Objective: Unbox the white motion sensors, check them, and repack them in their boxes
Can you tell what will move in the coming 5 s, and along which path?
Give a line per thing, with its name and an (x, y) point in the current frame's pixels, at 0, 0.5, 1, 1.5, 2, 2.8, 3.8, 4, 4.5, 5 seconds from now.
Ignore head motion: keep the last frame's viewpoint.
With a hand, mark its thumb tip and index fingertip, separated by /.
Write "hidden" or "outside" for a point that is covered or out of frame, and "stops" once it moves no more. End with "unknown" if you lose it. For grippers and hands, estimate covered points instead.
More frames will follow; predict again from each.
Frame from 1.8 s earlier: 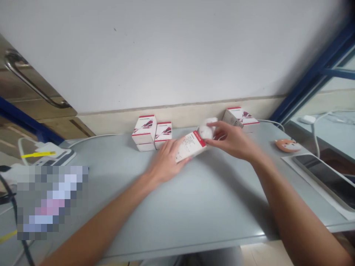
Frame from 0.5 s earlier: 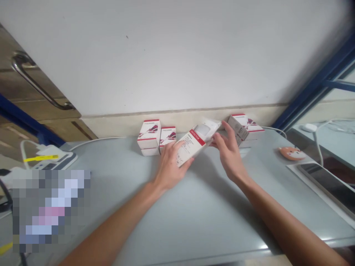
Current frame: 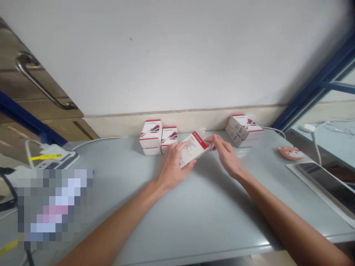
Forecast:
red and white sensor box: (192, 147) (194, 152) (191, 153) (192, 155) (179, 151) (166, 132) (169, 130) stops
red and white sensor box: (237, 126) (237, 126) (237, 126) (237, 126) (237, 126) (237, 126) (190, 157) (197, 154) (209, 167) (202, 159)
left hand: (193, 160)/(188, 143) (196, 167)/(188, 138) (202, 168)/(183, 153) (202, 165)/(179, 149) (182, 155)/(167, 143) (137, 136)/(143, 133) (191, 152)/(182, 139) (198, 166)/(185, 143) (198, 175)/(211, 179) (200, 171)/(195, 164)
right hand: (213, 135)/(204, 145) (205, 148)/(197, 142) (204, 141)/(204, 135) (201, 155)/(203, 153) (188, 177)/(185, 149) (170, 142)/(162, 136) (205, 158)/(193, 155) (207, 159)/(201, 146) (218, 146)/(212, 153) (222, 162)/(213, 157)

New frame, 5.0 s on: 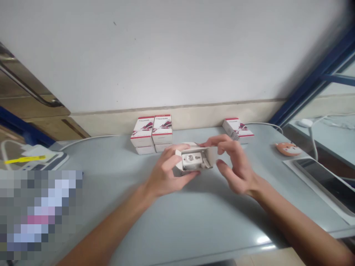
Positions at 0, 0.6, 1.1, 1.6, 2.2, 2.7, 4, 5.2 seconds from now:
red and white sensor box: (196, 159) (194, 158) (198, 159) (195, 154) (196, 152) (185, 144) (207, 150) (199, 134)
small white mounting plate: (192, 158) (193, 160) (221, 148) hidden hidden (210, 149) stops
small white bracket joint: hidden hidden (204, 160) (205, 155) (206, 149) (224, 145) hidden hidden
left hand: (195, 171)/(188, 164) (193, 165)/(189, 174) (188, 165)/(192, 172) (187, 162)/(195, 159) (188, 161)/(193, 158) (184, 156)/(182, 142) (193, 164)/(194, 147) (188, 136)/(189, 136)
right hand: (218, 162)/(208, 157) (198, 164)/(197, 156) (214, 145)/(214, 145) (207, 162)/(201, 153) (208, 155)/(210, 151) (218, 145)/(219, 145) (218, 137)/(218, 139) (242, 127)/(246, 133)

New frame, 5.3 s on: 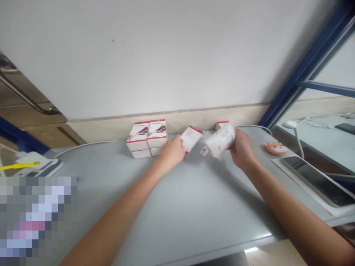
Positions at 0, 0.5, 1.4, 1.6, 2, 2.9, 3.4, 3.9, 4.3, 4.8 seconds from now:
white motion sensor with antenna: (221, 140) (215, 144) (181, 169) (180, 172) (179, 168) (190, 181) (185, 181) (184, 181) (185, 181) (179, 173)
clear plastic bag: (220, 141) (213, 145) (189, 119) (179, 127) (185, 126) stops
left hand: (181, 141)/(183, 142) (183, 159)/(188, 147) (181, 168)/(188, 168) (182, 170)/(187, 168) (171, 158)/(187, 161) (182, 172)/(197, 173) (179, 170)/(193, 183) (177, 170)/(191, 184) (177, 171)/(191, 180) (173, 167)/(186, 171)
right hand: (231, 129)/(233, 134) (227, 130)/(230, 135) (201, 106)/(200, 105) (186, 119)/(185, 119) (189, 123)/(185, 126) (239, 116)/(235, 116) (243, 115)/(240, 115) unknown

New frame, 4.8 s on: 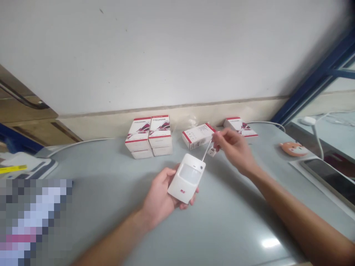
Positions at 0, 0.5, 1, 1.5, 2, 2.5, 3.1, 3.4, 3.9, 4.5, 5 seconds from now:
white motion sensor with antenna: (187, 179) (182, 175) (182, 175) (184, 175) (188, 179) (192, 183) (183, 171) (182, 168) (190, 159) stops
clear plastic bag: (191, 123) (191, 123) (207, 127) (212, 138) (211, 144) (210, 149) (188, 141) (187, 144) (195, 144) (194, 156) (191, 157)
left hand: (179, 172)/(194, 176) (175, 170)/(190, 172) (174, 169)/(189, 170) (175, 168)/(188, 167) (180, 170)/(193, 170) (182, 172)/(187, 163) (174, 163)/(177, 161) (177, 164)/(181, 161) (184, 167)/(186, 157) (192, 174)/(189, 154) (190, 173)/(187, 156)
right hand: (216, 133)/(218, 142) (199, 131)/(199, 127) (216, 119)/(215, 123) (226, 128)/(224, 136) (225, 131)/(223, 138) (222, 134)/(220, 141) (220, 132)/(215, 140) (193, 162)/(193, 170) (194, 171)/(195, 161) (192, 176)/(193, 163) (192, 176)/(191, 170)

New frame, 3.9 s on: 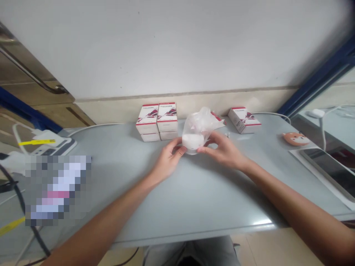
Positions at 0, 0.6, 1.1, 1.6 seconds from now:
clear plastic bag: (199, 127) (197, 138) (194, 139) (195, 142)
left hand: (188, 146)/(189, 140) (195, 152)/(192, 136) (193, 152)/(191, 138) (196, 158)/(193, 143)
right hand: (197, 150)/(198, 142) (195, 156)/(196, 146) (194, 155)/(194, 152) (193, 159)/(194, 151)

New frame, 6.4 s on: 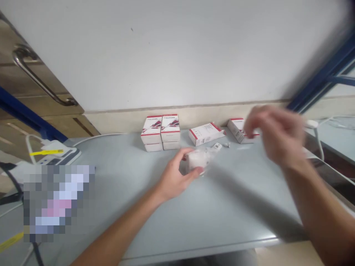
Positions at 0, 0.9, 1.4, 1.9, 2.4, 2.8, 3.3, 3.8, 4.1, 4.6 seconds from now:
white motion sensor with antenna: (197, 160) (183, 153) (183, 153) (184, 152) (188, 151) (192, 150) (191, 156) (190, 149) (189, 150) (184, 158)
clear plastic bag: (200, 159) (184, 152) (186, 154) (186, 152) (189, 151) (192, 150) (192, 156) (190, 149) (189, 150) (185, 158)
left hand: (202, 168)/(196, 155) (184, 146)/(183, 147) (177, 143)/(181, 139) (176, 145)/(178, 140) (185, 150)/(186, 144) (194, 163)/(181, 144) (191, 162)/(188, 155) (172, 144)/(186, 139) (192, 154)/(189, 154) (178, 142)/(180, 158)
right hand: (252, 120)/(240, 130) (193, 172)/(191, 150) (208, 148)/(202, 146) (205, 147)/(204, 147) (203, 147)/(206, 152) (207, 148)/(211, 149) (206, 146)/(207, 152) (207, 143)/(207, 150) (207, 144)/(206, 152) (201, 161)/(201, 157)

